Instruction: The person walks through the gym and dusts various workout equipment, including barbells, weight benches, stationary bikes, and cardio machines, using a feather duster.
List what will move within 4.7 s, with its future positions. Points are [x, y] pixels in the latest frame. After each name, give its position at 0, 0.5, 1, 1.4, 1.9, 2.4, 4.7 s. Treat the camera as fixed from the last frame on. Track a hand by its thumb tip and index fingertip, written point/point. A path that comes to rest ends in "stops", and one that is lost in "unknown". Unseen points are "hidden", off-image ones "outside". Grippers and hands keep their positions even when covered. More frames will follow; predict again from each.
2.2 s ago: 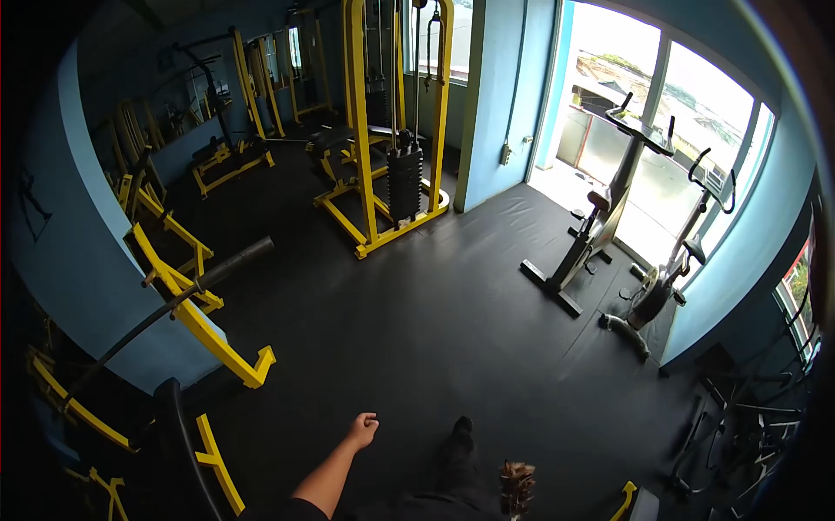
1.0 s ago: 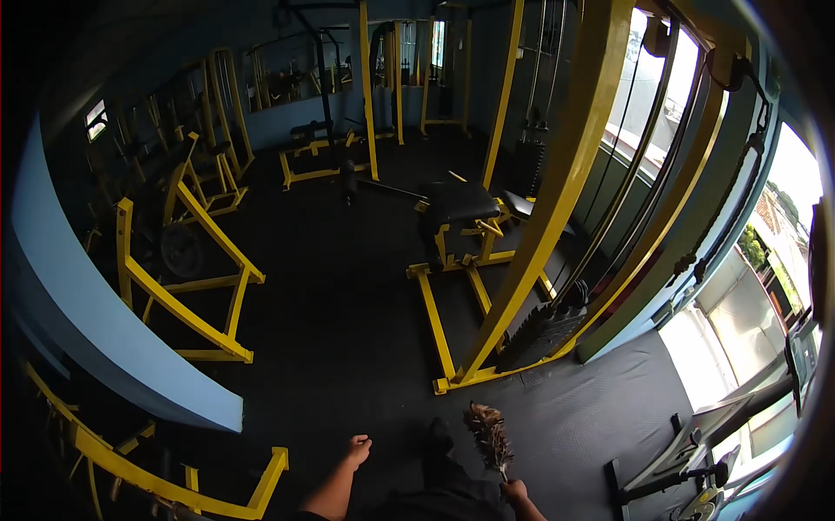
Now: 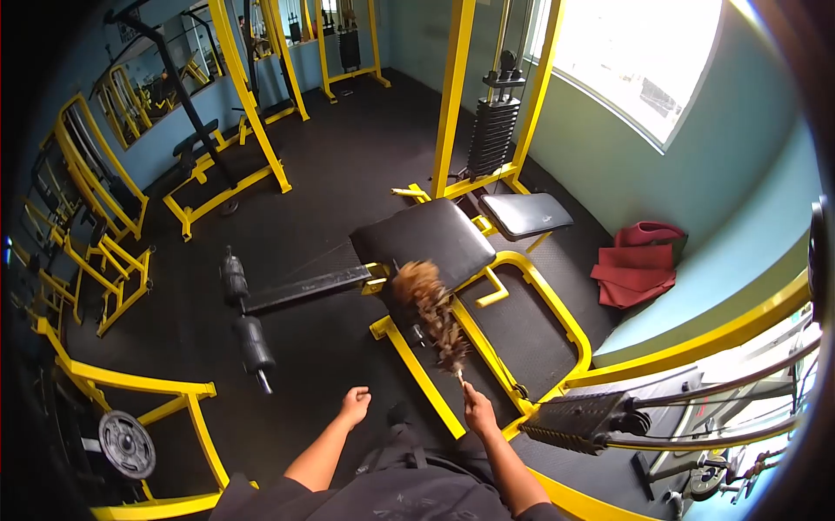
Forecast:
brown feather duster: [437, 322] [395, 262] [509, 208] [550, 217] [516, 191] [549, 194] outside
left hand: [370, 397]/[367, 391] [365, 371]/[363, 368] [436, 293]/[430, 286] [489, 233]/[483, 222] [489, 233]/[486, 231] [488, 235]/[486, 234] [491, 508]/[495, 502]
right hand: [468, 396]/[467, 385] [453, 317]/[446, 304] [506, 262]/[509, 247] [545, 255]/[546, 248] [546, 221]/[542, 215] [563, 224]/[563, 223] outside

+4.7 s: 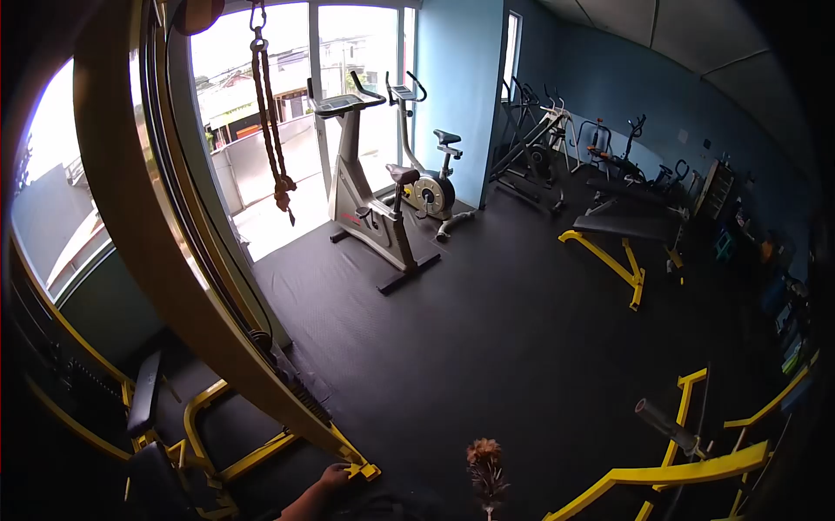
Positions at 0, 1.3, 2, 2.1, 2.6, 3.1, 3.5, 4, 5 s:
brown feather duster: [488, 482] [471, 250] [408, 170] [413, 166] [405, 150] [382, 92] [366, 80] [341, 79] [373, 88]
left hand: [348, 474]/[349, 468] [400, 319]/[395, 324] [393, 194]/[391, 201] [392, 181]/[389, 188] [397, 168]/[382, 172] [393, 163]/[381, 163] [362, 106]/[354, 101] stops
right hand: [488, 517]/[487, 520] [494, 276]/[494, 282] [443, 175]/[445, 179] [442, 174]/[445, 178] [432, 157]/[433, 160] [410, 106]/[404, 101] [389, 89]/[384, 87] [363, 89]/[356, 86] [401, 91]/[395, 90]

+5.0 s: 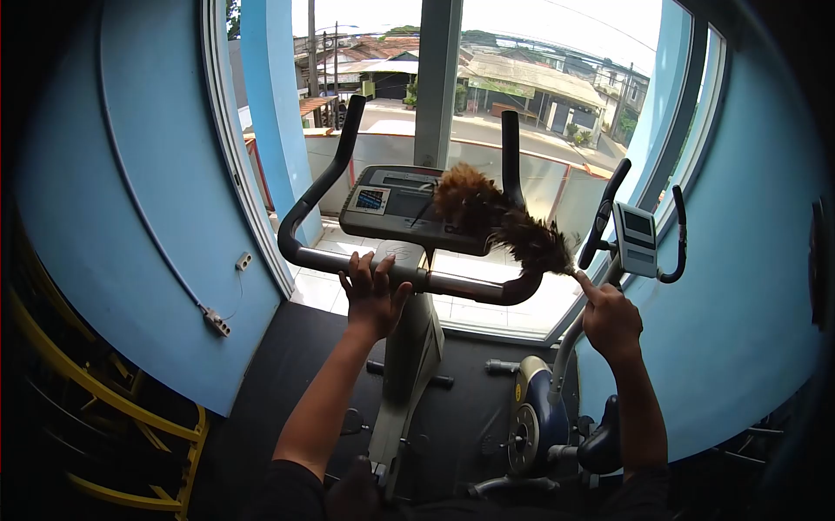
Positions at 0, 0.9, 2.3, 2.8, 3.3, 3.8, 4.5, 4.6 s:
brown feather duster: [506, 225] [409, 384] [361, 369] [366, 392] [313, 438] [338, 475] [414, 375] [414, 404]
left hand: [408, 287]/[389, 259] [371, 470]/[358, 455] [365, 467]/[354, 453] [370, 467]/[359, 455] [362, 466]/[353, 453] [365, 468]/[353, 455] [369, 464]/[356, 452] [370, 463]/[357, 451]
right hand: [595, 306]/[582, 280] [470, 439]/[459, 416] [378, 365]/[384, 364] [383, 368]/[386, 369] [357, 427]/[348, 425] [366, 454]/[366, 454] [478, 423]/[466, 407] [477, 448]/[466, 435]

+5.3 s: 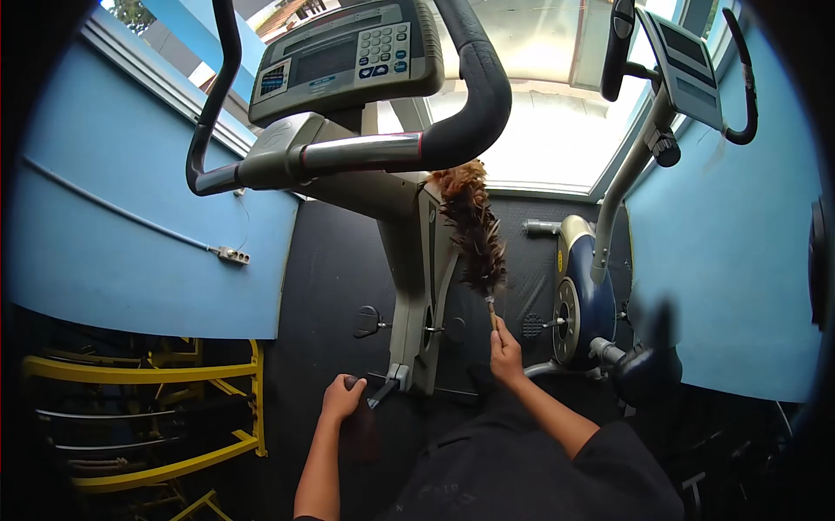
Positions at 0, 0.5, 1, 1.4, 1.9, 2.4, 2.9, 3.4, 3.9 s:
brown feather duster: [476, 236] [445, 204] [460, 248] [438, 365] [461, 357] [663, 383] [692, 376] [639, 394] [614, 378]
left hand: [362, 381]/[351, 381] [356, 373]/[354, 382] [358, 372]/[357, 380] [358, 373]/[356, 378] [359, 373]/[356, 374] [365, 380]/[356, 372] [633, 404]/[636, 369] [676, 362]/[683, 335] [675, 363]/[684, 341]
right hand: [495, 332]/[497, 315] [425, 265]/[429, 257] [440, 282]/[437, 281] [423, 416]/[419, 417] [465, 418]/[467, 408] [620, 472]/[632, 461] [648, 461]/[655, 451] [615, 449]/[615, 442] [584, 431]/[582, 428]

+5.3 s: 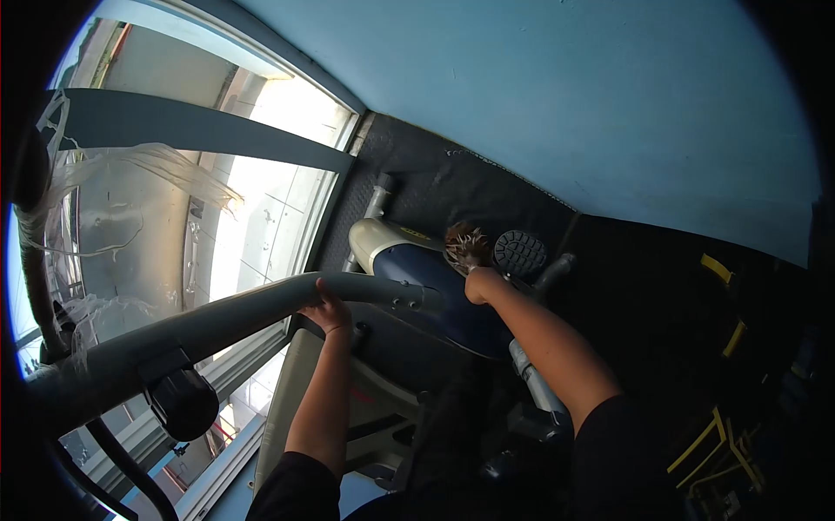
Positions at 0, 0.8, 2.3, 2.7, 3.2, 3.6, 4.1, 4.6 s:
brown feather duster: [470, 249] [390, 232] [566, 365] [522, 377] [462, 388] [345, 346] [379, 356] outside
left hand: [320, 282]/[297, 279] [326, 280]/[299, 275] [578, 451]/[572, 439] [585, 467]/[584, 466] [447, 484]/[442, 476] [433, 476]/[429, 468] [443, 474]/[439, 465] [408, 500]/[402, 490]
right hand: [488, 300]/[483, 297] [462, 269]/[456, 257] [589, 381]/[588, 378] [569, 417]/[564, 402] [501, 408]/[501, 393] [372, 344]/[375, 333] [454, 408]/[442, 388] outside

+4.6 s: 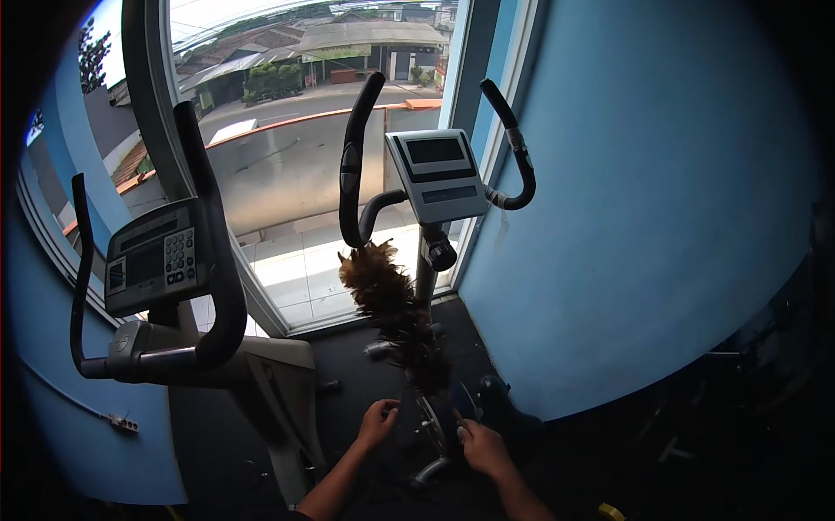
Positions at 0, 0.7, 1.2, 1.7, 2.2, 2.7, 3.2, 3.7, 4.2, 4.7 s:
brown feather duster: [406, 328] [473, 217] [432, 179] [416, 108] [426, 277] [438, 264] [541, 255] [542, 194] [559, 398] outside
left hand: [396, 411]/[397, 404] [411, 382]/[411, 376] [367, 283]/[348, 266] [337, 232]/[340, 215] [318, 239]/[292, 218] [353, 226]/[336, 202] [430, 231]/[428, 198] [432, 230]/[428, 206] [512, 328]/[509, 303] [577, 500]/[588, 490]
right hand: [465, 427]/[466, 415] [514, 338]/[514, 318] [489, 291]/[494, 270] [496, 243]/[496, 208] [495, 349]/[492, 340] [479, 352]/[479, 347] [557, 344]/[555, 349] [547, 296]/[544, 294] [551, 464]/[547, 467] outside

